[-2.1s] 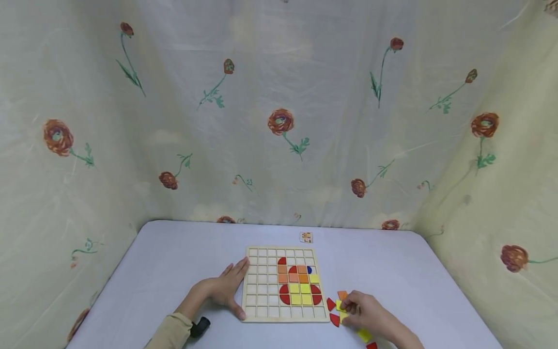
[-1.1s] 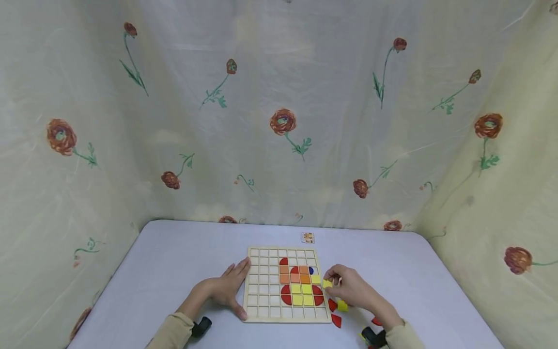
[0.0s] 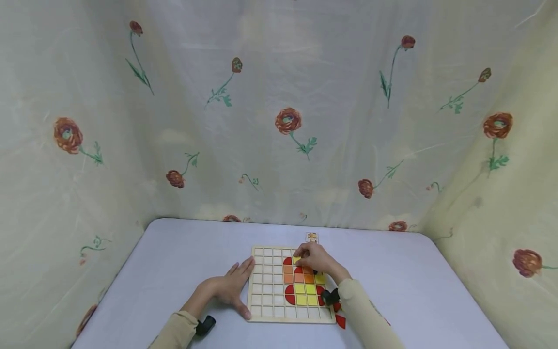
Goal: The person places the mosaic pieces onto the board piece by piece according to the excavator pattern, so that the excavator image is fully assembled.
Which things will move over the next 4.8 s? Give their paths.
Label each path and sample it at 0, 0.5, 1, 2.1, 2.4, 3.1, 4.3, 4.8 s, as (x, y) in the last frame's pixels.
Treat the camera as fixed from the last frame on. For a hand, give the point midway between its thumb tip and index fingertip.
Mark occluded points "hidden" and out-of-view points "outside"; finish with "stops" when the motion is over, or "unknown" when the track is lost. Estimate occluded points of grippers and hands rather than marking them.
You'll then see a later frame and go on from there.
red quarter-circle tile: (379, 348) (379, 348) (379, 348) (379, 348) (378, 347) (368, 317) (308, 260) (305, 261)
right hand: (299, 254) (300, 253) (325, 264) (378, 329) (376, 334) (365, 309) (310, 255) (309, 255)

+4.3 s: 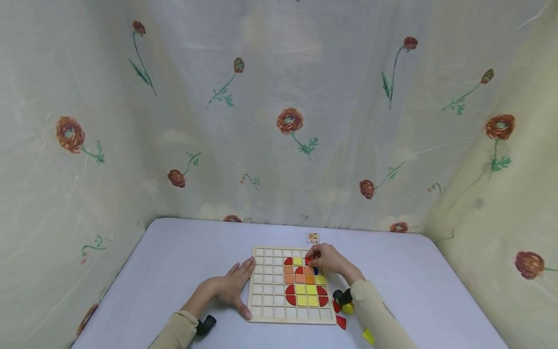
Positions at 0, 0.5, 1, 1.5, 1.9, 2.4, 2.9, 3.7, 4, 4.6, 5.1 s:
yellow square tile: (369, 336) (369, 336) (369, 336) (369, 336) (368, 332) (369, 332) (355, 311) (282, 267) stops
right hand: (311, 255) (309, 255) (314, 252) (346, 277) (368, 321) (368, 324) (352, 304) (285, 262) (282, 262) (290, 261) (344, 276)

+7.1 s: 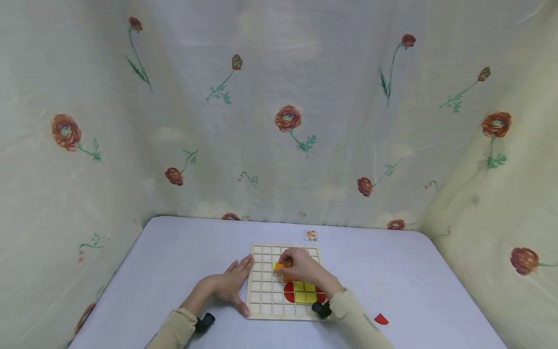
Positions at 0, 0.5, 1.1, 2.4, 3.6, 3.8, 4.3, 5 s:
orange square tile: (279, 267) (266, 266) stops
red quarter-circle tile: (381, 319) (381, 319) (381, 319) (376, 315) (363, 303) (340, 287) (272, 266) (257, 265)
right hand: (285, 262) (272, 260) (281, 259) (377, 308) (362, 295) (340, 281) (278, 262) (265, 260)

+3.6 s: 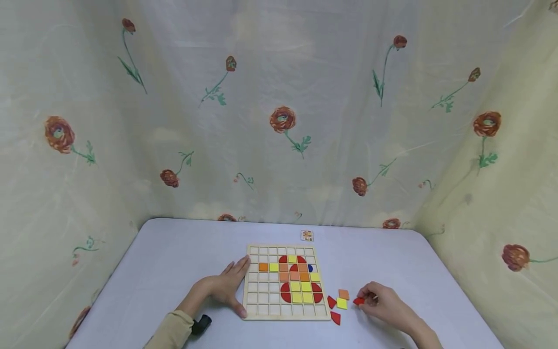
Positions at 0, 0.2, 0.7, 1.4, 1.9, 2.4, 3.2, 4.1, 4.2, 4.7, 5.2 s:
red quarter-circle tile: (359, 302) (336, 286) (268, 267) (254, 265) stops
light orange square tile: (344, 294) (344, 294) (344, 294) (344, 294) (344, 294) (344, 294) (344, 294) (319, 280) (306, 277) (257, 279) (252, 276)
right hand: (358, 294) (336, 280) (274, 262) (261, 260) (260, 261) (264, 261) (344, 281) (320, 275) (309, 273) (264, 273) (259, 270)

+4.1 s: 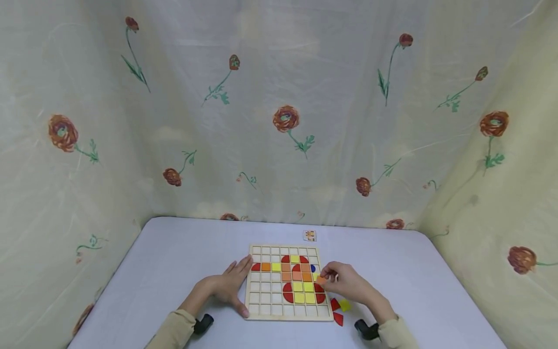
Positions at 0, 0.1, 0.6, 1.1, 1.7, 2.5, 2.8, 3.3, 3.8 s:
light orange square tile: (322, 280) (308, 277) (259, 278) (255, 276) stops
yellow square tile: (345, 305) (345, 305) (345, 305) (345, 305) (345, 304) (344, 302) (345, 299) (296, 283) (256, 287)
right hand: (323, 275) (311, 273) (266, 273) (262, 269) (288, 275) (345, 295) (344, 292) (300, 277) (264, 281)

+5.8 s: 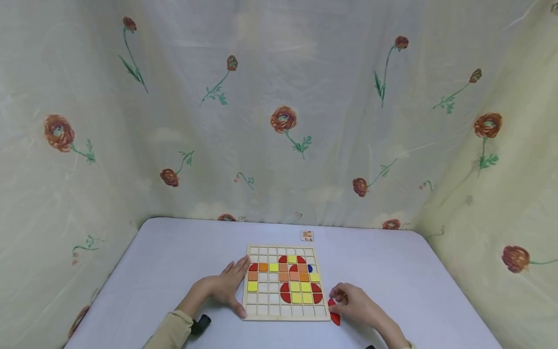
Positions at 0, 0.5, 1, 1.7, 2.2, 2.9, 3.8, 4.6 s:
red quarter-circle tile: (332, 303) (336, 310) (340, 314) (348, 305) (354, 299) (322, 294) (253, 294) (252, 298)
right hand: (333, 295) (339, 298) (341, 303) (350, 294) (352, 291) (322, 287) (257, 290) (296, 298)

